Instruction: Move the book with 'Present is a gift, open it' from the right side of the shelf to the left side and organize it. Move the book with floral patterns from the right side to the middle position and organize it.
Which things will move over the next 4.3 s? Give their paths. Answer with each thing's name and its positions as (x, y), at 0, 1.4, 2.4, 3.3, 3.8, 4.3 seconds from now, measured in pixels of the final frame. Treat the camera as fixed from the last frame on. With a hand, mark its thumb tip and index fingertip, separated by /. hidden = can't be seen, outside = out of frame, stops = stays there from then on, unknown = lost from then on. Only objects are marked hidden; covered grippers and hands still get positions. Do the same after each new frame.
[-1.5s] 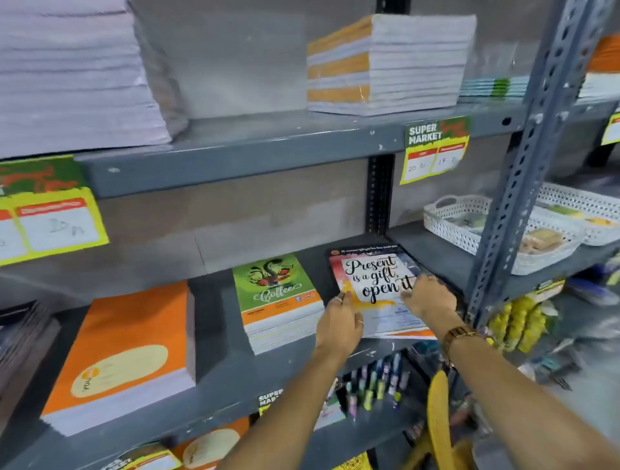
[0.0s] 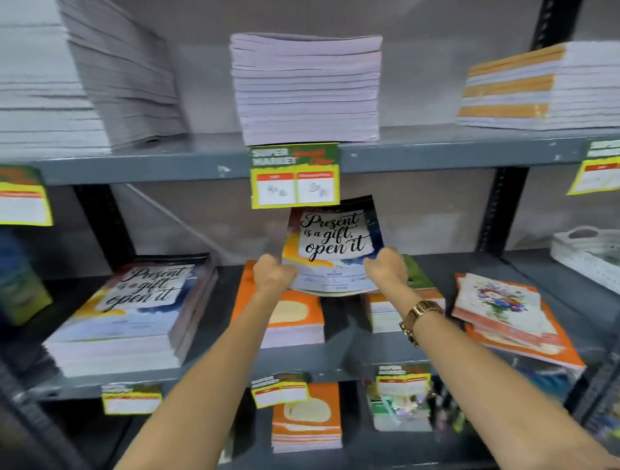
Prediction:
'Present is a gift, open it' book: (332, 246) (112, 293) (102, 293) (232, 255) stops
floral bouquet cover notebook: (502, 302) (502, 302) (502, 302) (490, 306) (493, 289) (411, 258)
left hand: (288, 272)/(279, 271) (82, 319)/(91, 304) (190, 286)/(192, 272) (450, 304)/(451, 285) (456, 349)/(460, 326) (408, 358)/(408, 333)
right hand: (372, 261)/(377, 262) (144, 308)/(155, 290) (259, 283)/(273, 261) (489, 316)/(528, 327) (530, 290)/(533, 296) (446, 266)/(447, 267)

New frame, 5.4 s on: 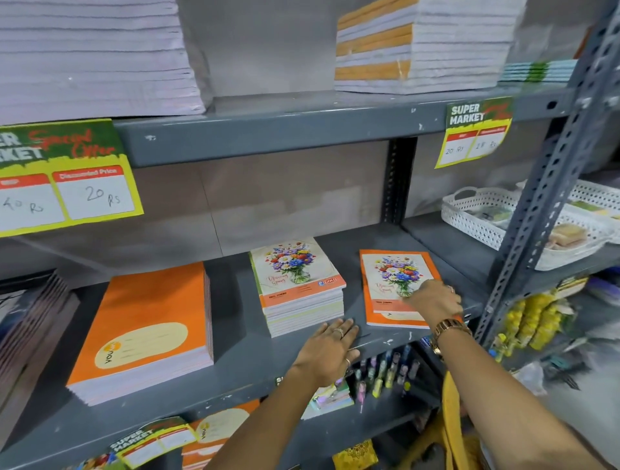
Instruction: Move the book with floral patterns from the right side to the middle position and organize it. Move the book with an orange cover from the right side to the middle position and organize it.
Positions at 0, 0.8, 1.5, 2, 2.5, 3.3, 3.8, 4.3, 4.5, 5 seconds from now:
floral bouquet cover notebook: (399, 279) (381, 226) (289, 263) stops
orange cover notebook: (399, 308) (399, 308) (399, 308) (396, 286) (404, 284) (362, 221) (194, 261) (141, 314) stops
left hand: (356, 347)/(356, 320) (338, 357)/(338, 327) (296, 362)/(295, 337) (356, 328)/(352, 320) (390, 312)/(374, 301) (326, 256)/(327, 240) (151, 313)/(153, 293) (79, 364)/(89, 358) (75, 361)/(78, 366) (101, 375)/(100, 337)
right hand: (397, 299)/(443, 289) (420, 220)/(430, 218) (331, 261)/(337, 255) (415, 271)/(420, 268) (439, 305)/(459, 305) (408, 237)/(408, 237) (246, 268)/(243, 268) (193, 317)/(200, 315) (189, 318)/(200, 305) (162, 347)/(164, 321)

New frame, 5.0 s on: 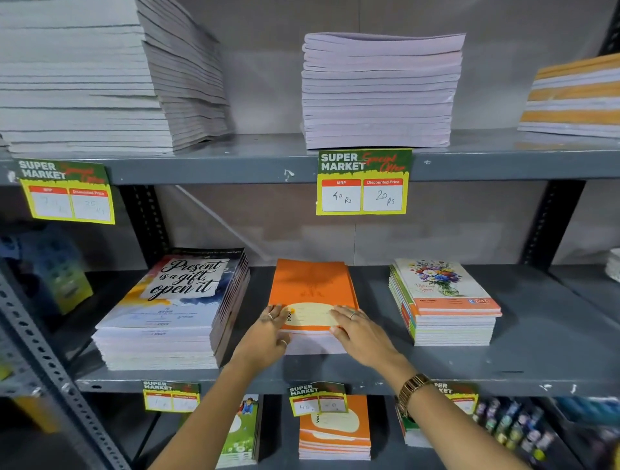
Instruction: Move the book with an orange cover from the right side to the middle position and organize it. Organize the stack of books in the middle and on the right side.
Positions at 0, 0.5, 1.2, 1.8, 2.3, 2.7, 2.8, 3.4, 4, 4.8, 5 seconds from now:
left hand: (288, 333)/(286, 305) (280, 332)/(286, 305) (280, 332)/(289, 305) (272, 332)/(288, 302) (284, 332)/(289, 305) (318, 320)/(311, 287) (333, 317)/(325, 285) (407, 316)/(401, 287) (427, 315)/(419, 290) (412, 321)/(416, 292) (410, 320)/(416, 292)
right hand: (331, 325)/(329, 305) (335, 330)/(333, 305) (341, 331)/(336, 306) (344, 331)/(335, 304) (339, 334)/(339, 301) (407, 309)/(400, 273) (423, 307)/(418, 272) (476, 311)/(475, 286) (487, 316)/(479, 291) stops

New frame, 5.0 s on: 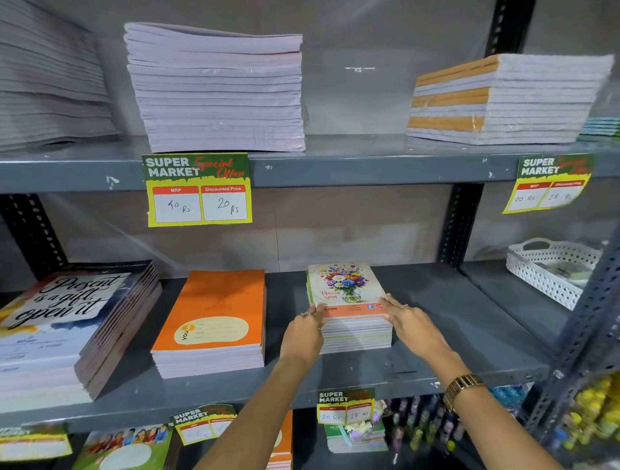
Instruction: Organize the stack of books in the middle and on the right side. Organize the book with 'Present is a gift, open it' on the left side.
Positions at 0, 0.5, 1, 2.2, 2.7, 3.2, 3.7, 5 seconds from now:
floral bouquet cover notebook: (347, 288) (347, 288) (347, 287) (349, 288) (347, 288) (346, 289) (346, 289) (360, 283)
left hand: (311, 327)/(319, 298) (311, 327)/(320, 299) (301, 328)/(288, 296) (312, 302)/(327, 305) (312, 300)/(339, 304) (316, 304)/(332, 303) (319, 305)/(325, 294) (30, 329)/(23, 316)
right hand: (387, 315)/(381, 296) (398, 319)/(383, 296) (373, 308)/(372, 287) (390, 288)/(372, 302) (385, 281)/(361, 295) (383, 286)/(362, 301) (383, 286)/(361, 300) (144, 319)/(150, 293)

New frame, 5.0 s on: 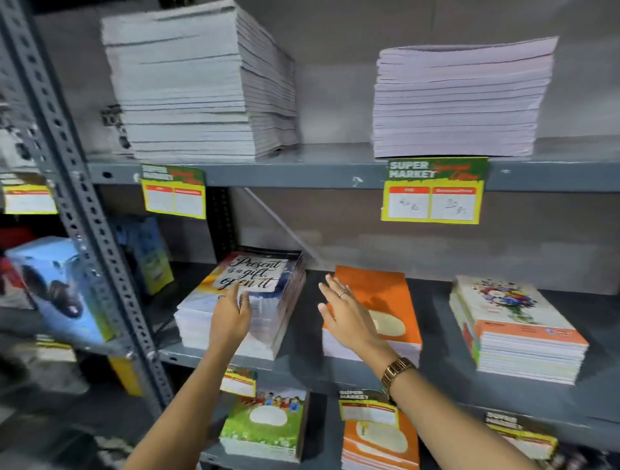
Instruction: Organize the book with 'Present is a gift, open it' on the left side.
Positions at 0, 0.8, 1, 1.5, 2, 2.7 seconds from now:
left hand: (245, 291)/(236, 281) (223, 317)/(221, 292) (222, 320)/(221, 294) (219, 320)/(220, 299) (219, 320)/(220, 300) (227, 316)/(220, 297)
right hand: (321, 299)/(322, 278) (236, 319)/(250, 293) (236, 320)/(250, 296) (238, 320)/(248, 299) (237, 320)/(248, 299) (248, 322)/(254, 292)

